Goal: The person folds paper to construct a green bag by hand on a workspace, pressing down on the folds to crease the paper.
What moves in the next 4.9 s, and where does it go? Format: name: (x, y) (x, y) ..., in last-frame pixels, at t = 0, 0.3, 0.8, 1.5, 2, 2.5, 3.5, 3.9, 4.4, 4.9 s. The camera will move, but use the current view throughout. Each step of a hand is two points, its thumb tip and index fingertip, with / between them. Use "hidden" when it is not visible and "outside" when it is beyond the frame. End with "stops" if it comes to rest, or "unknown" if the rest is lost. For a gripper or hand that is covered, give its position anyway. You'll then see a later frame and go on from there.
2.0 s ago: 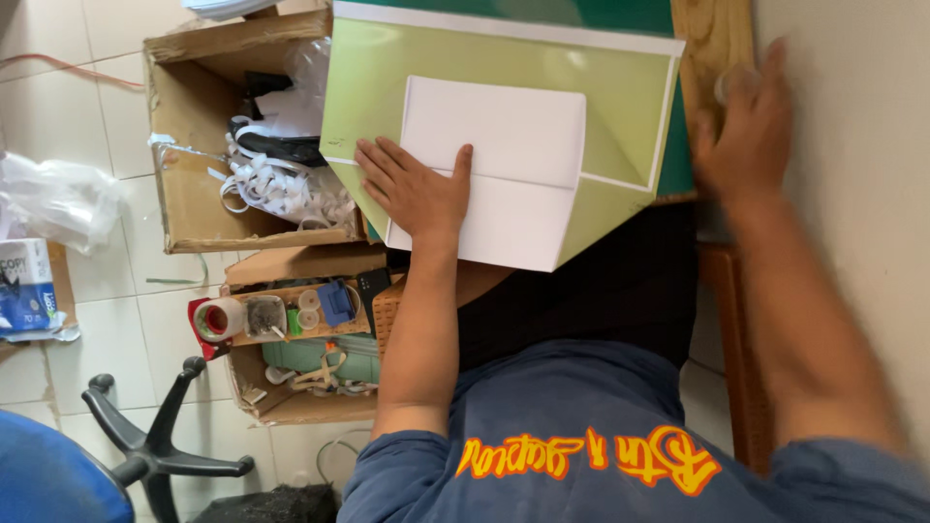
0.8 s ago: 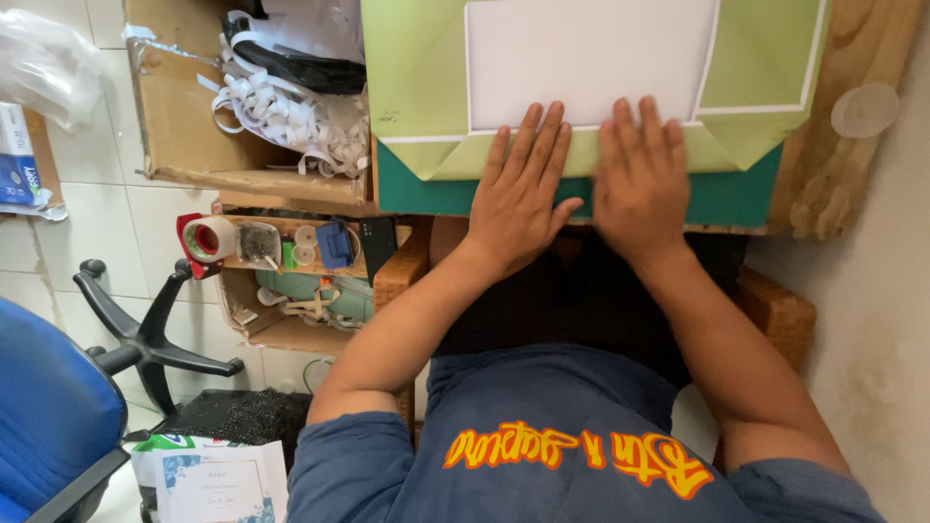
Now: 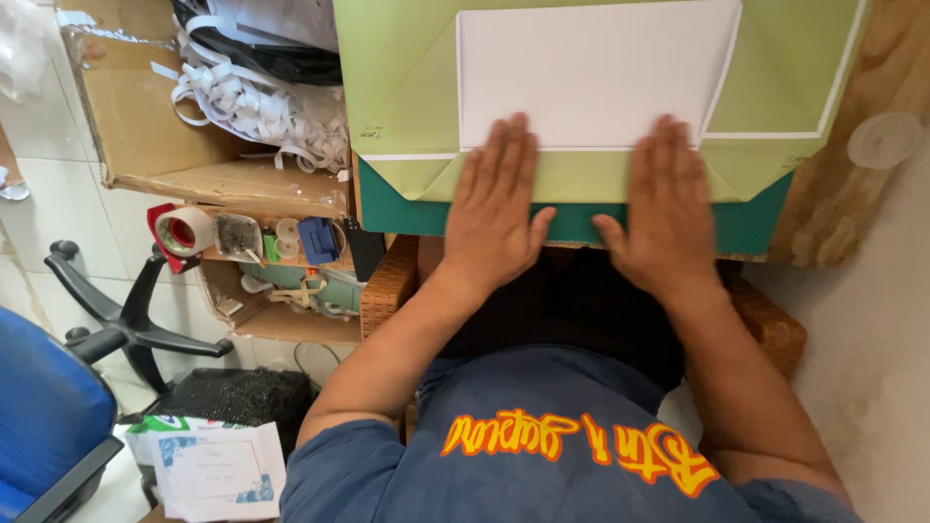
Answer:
green paper bag: (596, 80) (592, 104) (595, 142) (550, 200) (563, 234) (594, 218) (588, 176) (594, 168) (585, 190) (614, 214)
left hand: (555, 213)/(529, 135) (582, 195)/(467, 125) (428, 200)/(301, 146) (486, 315)/(439, 263) (503, 245)/(435, 206) (450, 210)/(440, 204) (572, 206)/(539, 127) (569, 193)/(540, 117) (567, 204)/(533, 122) (504, 201)/(377, 128)
right hand: (593, 213)/(646, 135) (592, 198)/(709, 132) (719, 202)/(799, 155) (709, 315)/(702, 308) (716, 262)/(698, 247) (715, 199)/(733, 205) (574, 207)/(604, 141) (577, 201)/(610, 136) (603, 209)/(663, 133) (690, 194)/(813, 147)

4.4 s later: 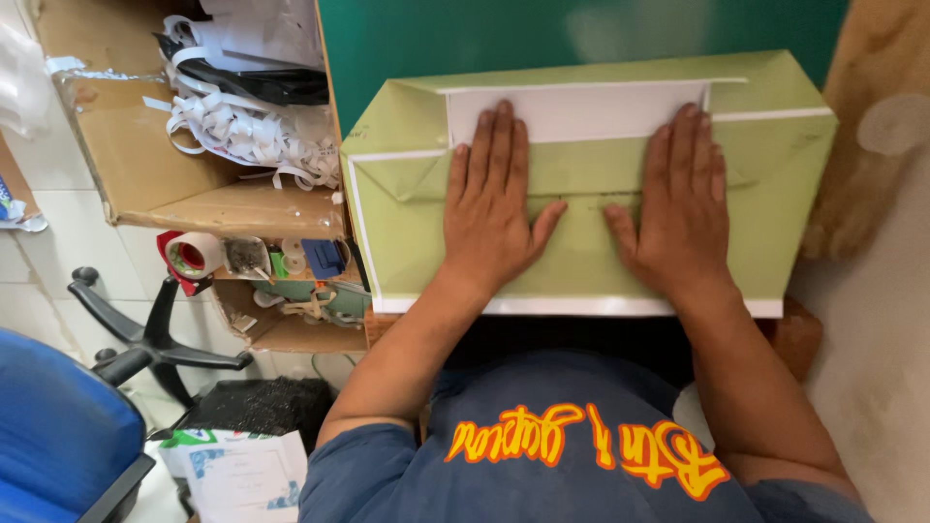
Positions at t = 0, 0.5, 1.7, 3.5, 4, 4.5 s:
green paper bag: (581, 189) (612, 212) (632, 229) (635, 233) (660, 159) (656, 143)
clear round plastic lid: (891, 125) (891, 125) (724, 213) (606, 307) (526, 98) outside
left hand: (562, 204)/(521, 123) (499, 204)/(365, 139) (555, 243)/(512, 207) unknown
right hand: (601, 206)/(660, 125) (692, 186)/(821, 130) (712, 234)/(732, 208) (600, 342)/(583, 328) (527, 138)/(514, 115) (530, 1)/outside

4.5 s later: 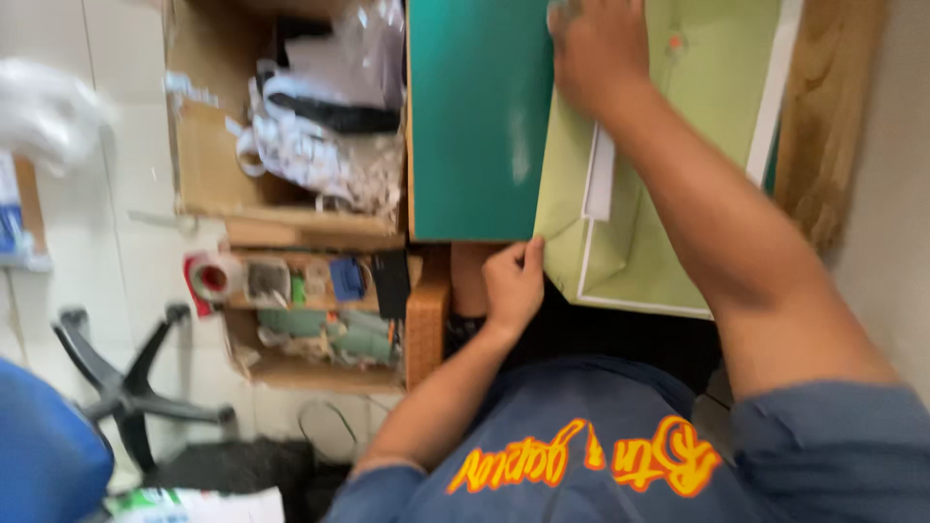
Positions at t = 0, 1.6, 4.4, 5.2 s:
green paper bag: (661, 145) (607, 186) (503, 185) (500, 189)
clear round plastic lid: (564, 15) (854, 135) hidden (591, 149)
left hand: (539, 237)/(539, 256) (563, 112)/(544, 37) (578, 73)/(573, 18) (580, 65)/(572, 65)

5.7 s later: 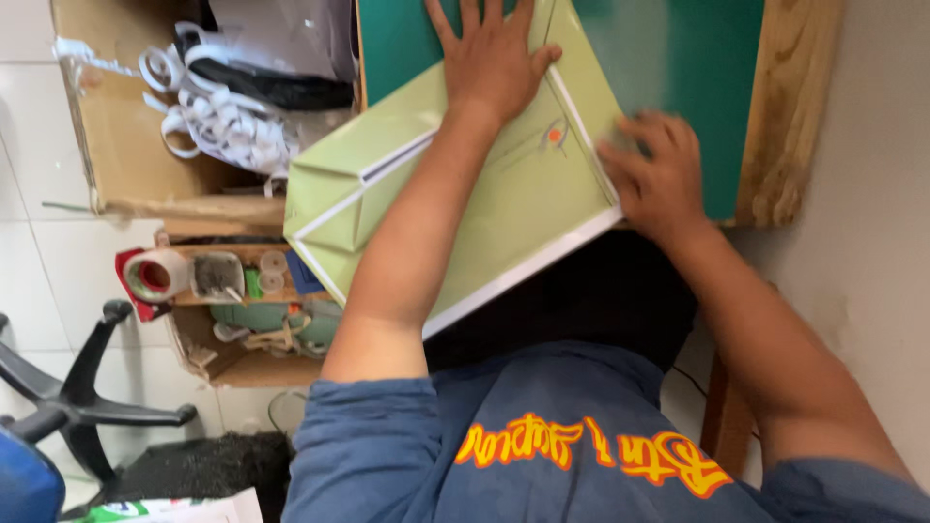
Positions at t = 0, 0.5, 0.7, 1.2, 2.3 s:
green paper bag: (465, 174) (473, 174) (457, 177) (515, 141) (544, 196)
clear round plastic lid: (626, 145) (598, 27) (656, 196) (783, 137) (786, 131)
left hand: (551, 54)/outside (548, 47)/outside (535, 50)/(568, 21) (398, 30)/outside (531, 78)/outside
right hand: (609, 168)/(599, 151) (594, 68)/(588, 61) (648, 211)/(640, 193) (764, 165)/(780, 142) (557, 117)/(565, 36)

